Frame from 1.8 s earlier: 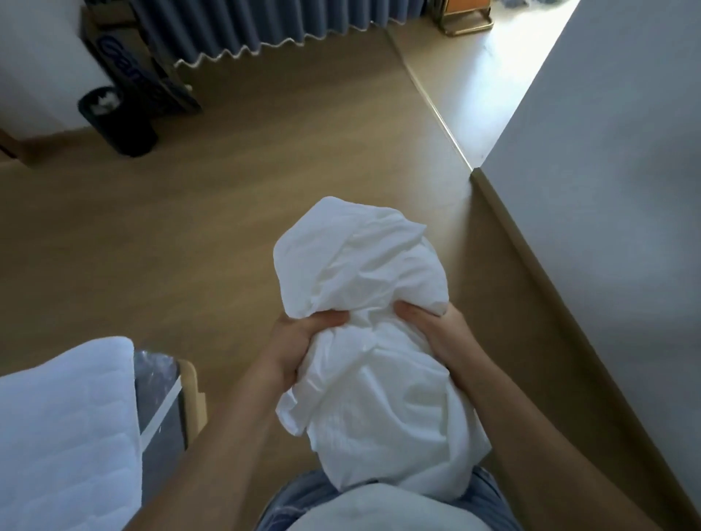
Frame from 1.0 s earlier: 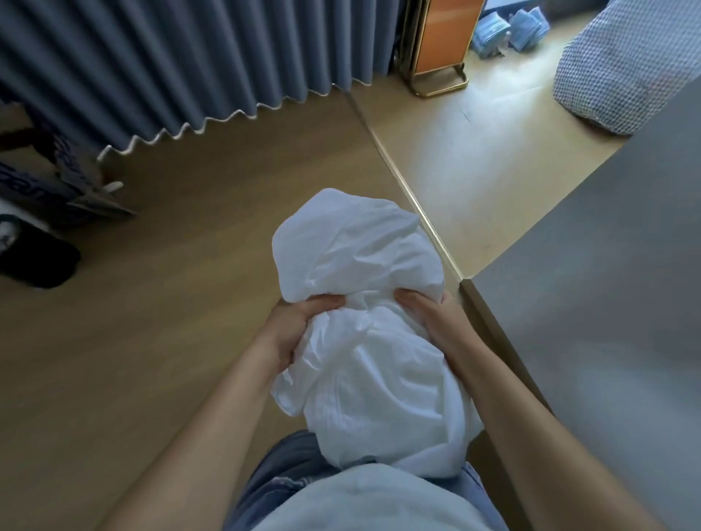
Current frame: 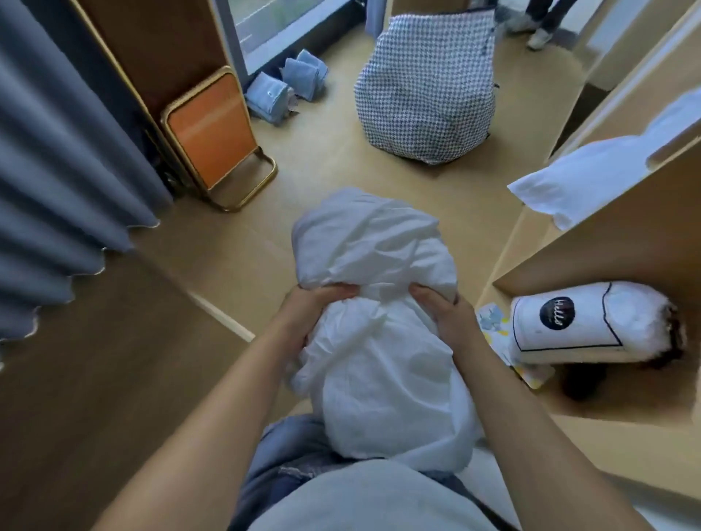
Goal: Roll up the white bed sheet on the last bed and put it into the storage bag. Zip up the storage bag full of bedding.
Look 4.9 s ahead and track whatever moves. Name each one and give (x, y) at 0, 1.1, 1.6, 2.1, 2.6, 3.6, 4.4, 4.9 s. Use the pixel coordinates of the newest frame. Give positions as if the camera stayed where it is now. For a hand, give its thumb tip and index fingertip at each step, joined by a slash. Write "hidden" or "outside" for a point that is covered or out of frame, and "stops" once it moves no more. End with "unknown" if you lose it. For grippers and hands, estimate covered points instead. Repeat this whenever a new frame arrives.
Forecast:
white bed sheet: (381, 326) (436, 13) outside (417, 24) (424, 41) (455, 48) (441, 33) (441, 33)
houndstooth storage bag: (427, 88) (427, 88) (427, 88) (427, 88) (427, 88) (442, 50) (437, 54) (431, 58)
left hand: (358, 292)/(349, 280) outside outside outside/(429, 13) (430, 21)/(421, 29) (456, 48)/(470, 35) (395, 41)/(392, 42) (379, 38)/(375, 30)
right hand: (408, 288)/(416, 288) outside outside (446, 31)/(440, 42) (436, 33)/(450, 46) (440, 50)/(440, 47) (441, 32)/(442, 36) (386, 34)/(392, 46)

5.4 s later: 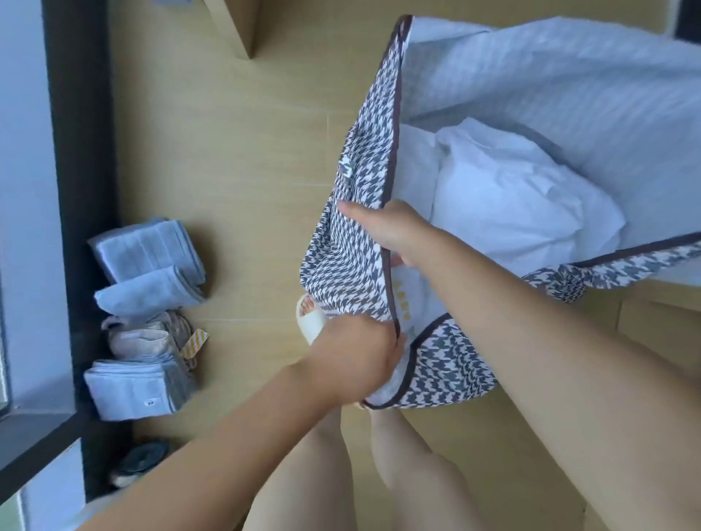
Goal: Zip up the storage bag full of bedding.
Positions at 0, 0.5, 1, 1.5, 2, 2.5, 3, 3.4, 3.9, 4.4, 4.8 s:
houndstooth storage bag: (482, 208) (510, 228) (537, 266) (495, 241) (487, 253) (470, 272) (422, 238) (442, 211) (441, 212) (421, 218) (413, 215)
left hand: (403, 323)/(374, 343) (453, 176)/(399, 222) (354, 201)/(337, 231) (351, 216)/(349, 246) (319, 169)/(344, 143) (401, 137)/(400, 138) (363, 174)/(388, 188) (485, 277)/(465, 276) (488, 385)/(507, 397) (510, 431)/(455, 336) (482, 403)/(496, 394)
right hand: (342, 201)/(368, 215) (394, 248)/(404, 280) (282, 359)/(327, 401) (408, 296)/(408, 307) (384, 172)/(353, 148) (437, 141)/(416, 128) (494, 178)/(494, 179) (461, 331)/(440, 302) (584, 386)/(607, 255) (492, 461)/(526, 385) (539, 406)/(575, 325)

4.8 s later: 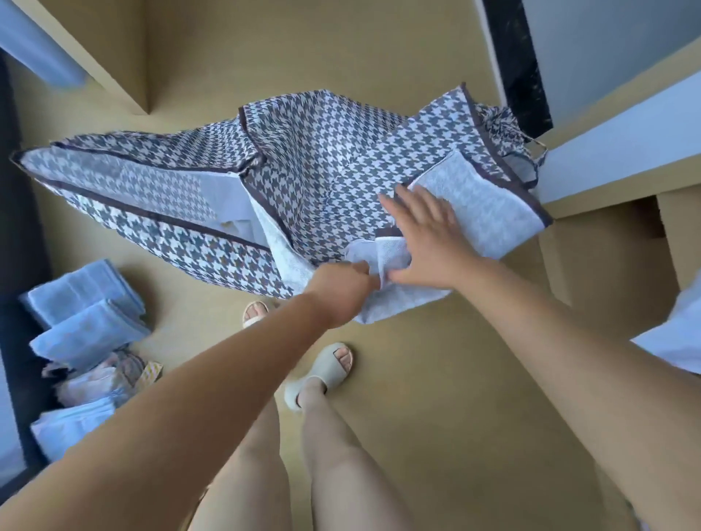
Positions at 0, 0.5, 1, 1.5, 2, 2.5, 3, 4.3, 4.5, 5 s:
houndstooth storage bag: (312, 197) (366, 216) (353, 247) (311, 203) (274, 169) (247, 146) (229, 150) (231, 138) (244, 144) (259, 145)
left hand: (349, 291)/(365, 284) (430, 244)/(390, 252) (302, 269)/(300, 261) (232, 166)/(225, 184) (206, 101)/(186, 112) (150, 29)/(151, 50) (107, 81)/(95, 90) (130, 234)/(124, 241) (157, 243)/(149, 251) (127, 237)/(124, 239)
right hand: (384, 271)/(382, 194) (436, 380)/(441, 372) (333, 268)/(348, 284) (246, 148)/(259, 184) (222, 95)/(222, 108) (189, 34)/(188, 52) (132, 75)/(147, 105) (120, 204)/(129, 200) (124, 202)/(150, 200) (152, 254)/(184, 230)

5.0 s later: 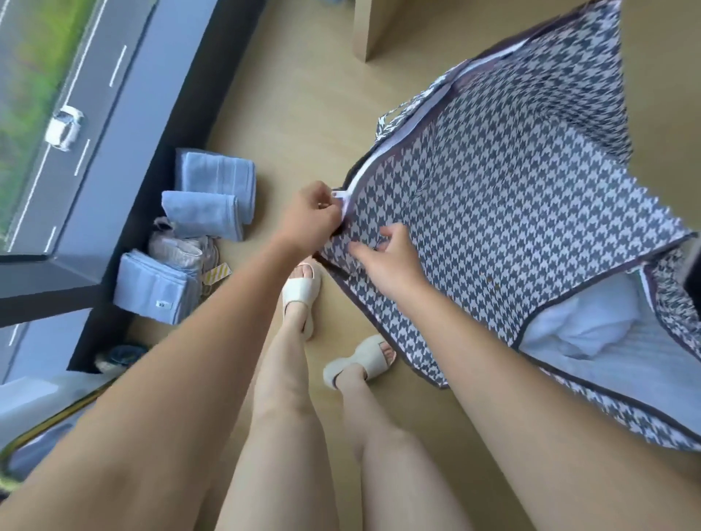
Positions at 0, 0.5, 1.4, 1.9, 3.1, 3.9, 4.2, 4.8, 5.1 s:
houndstooth storage bag: (515, 219) (489, 178) (484, 167) (472, 162) (461, 150) (446, 166) (464, 171) (523, 212) (536, 205)
left hand: (336, 209)/(337, 212) (323, 151)/(323, 149) (340, 129)/(321, 148) (323, 109)/(310, 115) (308, 193)/(295, 195) (323, 219)/(318, 232) (441, 251)/(427, 296) (580, 321)/(575, 355) (641, 368)/(670, 400)
right hand: (347, 239)/(376, 228) (370, 210)/(374, 147) (337, 132)/(319, 159) (317, 159)/(308, 168) (307, 168)/(311, 178) (502, 248)/(508, 251) (561, 298)/(562, 302) (645, 343)/(638, 338) (690, 373)/(700, 384)

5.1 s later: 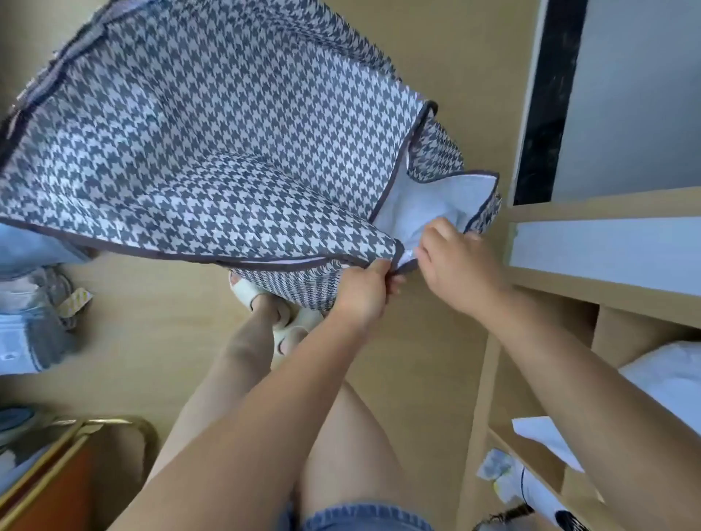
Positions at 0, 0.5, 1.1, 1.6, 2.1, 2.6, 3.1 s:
houndstooth storage bag: (241, 142) (283, 138) (329, 167) (348, 166) (361, 192) (480, 264) (449, 271)
left hand: (386, 260)/(399, 280) (420, 227)/(449, 263) (431, 240)/(459, 251) (467, 161)/(482, 158) (472, 265)/(433, 213) (487, 359)/(488, 351) (465, 388)/(453, 372)
right hand: (422, 252)/(432, 258) (477, 202)/(474, 193) (507, 104)/(499, 103) (523, 87)/(516, 88) (480, 231)/(443, 195) (572, 285)/(565, 290) (530, 330)/(511, 310)

